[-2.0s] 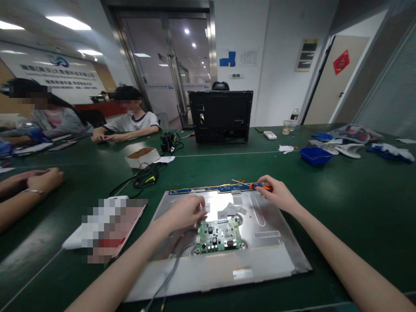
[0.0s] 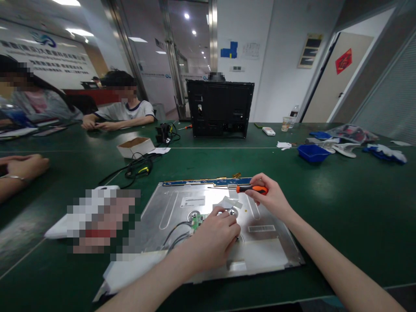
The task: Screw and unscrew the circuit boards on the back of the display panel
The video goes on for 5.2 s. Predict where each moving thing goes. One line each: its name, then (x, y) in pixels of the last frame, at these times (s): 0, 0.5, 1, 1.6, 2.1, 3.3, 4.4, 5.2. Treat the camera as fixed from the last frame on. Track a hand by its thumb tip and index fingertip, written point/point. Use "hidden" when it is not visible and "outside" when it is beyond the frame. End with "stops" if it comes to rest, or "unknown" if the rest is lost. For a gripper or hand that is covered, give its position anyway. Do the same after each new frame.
orange and black screwdriver: (244, 188) (254, 182) (258, 198) (251, 210) (251, 210) (239, 211) (240, 212) (240, 215)
right hand: (245, 192)/(251, 186) (258, 181)/(263, 181) (262, 181)/(255, 186) (248, 212)/(242, 200) (243, 219)/(241, 191) (234, 218)/(238, 214) (238, 220)/(241, 212) (243, 219)/(237, 215)

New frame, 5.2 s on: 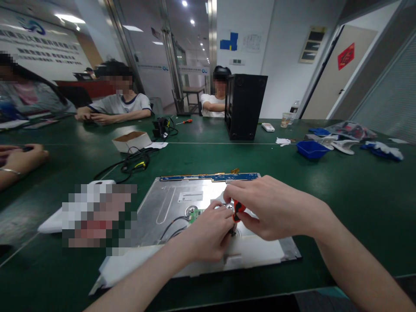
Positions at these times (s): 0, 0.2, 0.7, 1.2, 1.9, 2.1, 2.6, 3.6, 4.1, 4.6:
right hand: (240, 214)/(234, 210) (236, 212)/(234, 208) (235, 211)/(232, 207) (235, 212)/(230, 206) (236, 221)/(227, 205) (244, 223)/(231, 214) (244, 219)/(239, 215) (240, 215)/(231, 207) (242, 210)/(231, 201) (239, 213)/(232, 206)

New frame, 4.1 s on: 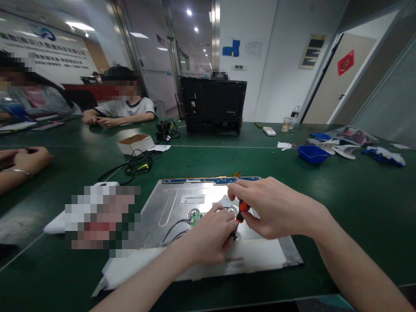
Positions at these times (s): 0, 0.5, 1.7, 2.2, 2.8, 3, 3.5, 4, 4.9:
right hand: (245, 213)/(234, 204) (241, 216)/(235, 209) (241, 216)/(231, 209) (241, 216)/(230, 207) (240, 214)/(231, 205) stops

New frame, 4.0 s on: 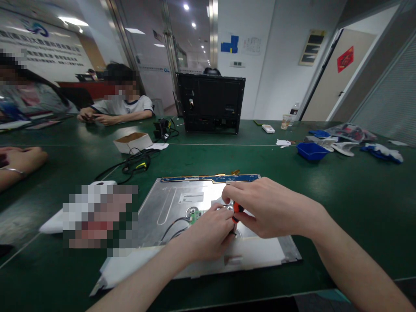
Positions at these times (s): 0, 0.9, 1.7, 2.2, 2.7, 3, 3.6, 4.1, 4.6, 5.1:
right hand: (237, 213)/(231, 208) (236, 213)/(233, 208) (241, 217)/(232, 212) (238, 219)/(238, 214) (239, 222)/(234, 212) (236, 215)/(235, 208) (237, 216)/(235, 209) (235, 216)/(239, 209) (234, 212)/(240, 212) (233, 218)/(242, 210)

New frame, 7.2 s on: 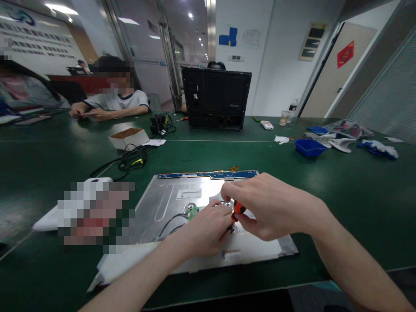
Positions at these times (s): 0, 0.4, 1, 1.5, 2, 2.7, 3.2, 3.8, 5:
right hand: (238, 216)/(232, 207) (237, 213)/(232, 208) (234, 216)/(233, 209) (235, 211)/(238, 206) (230, 209)/(234, 201) (236, 211)/(229, 202) (230, 214)/(227, 203) (233, 209)/(236, 208) (235, 211)/(234, 202)

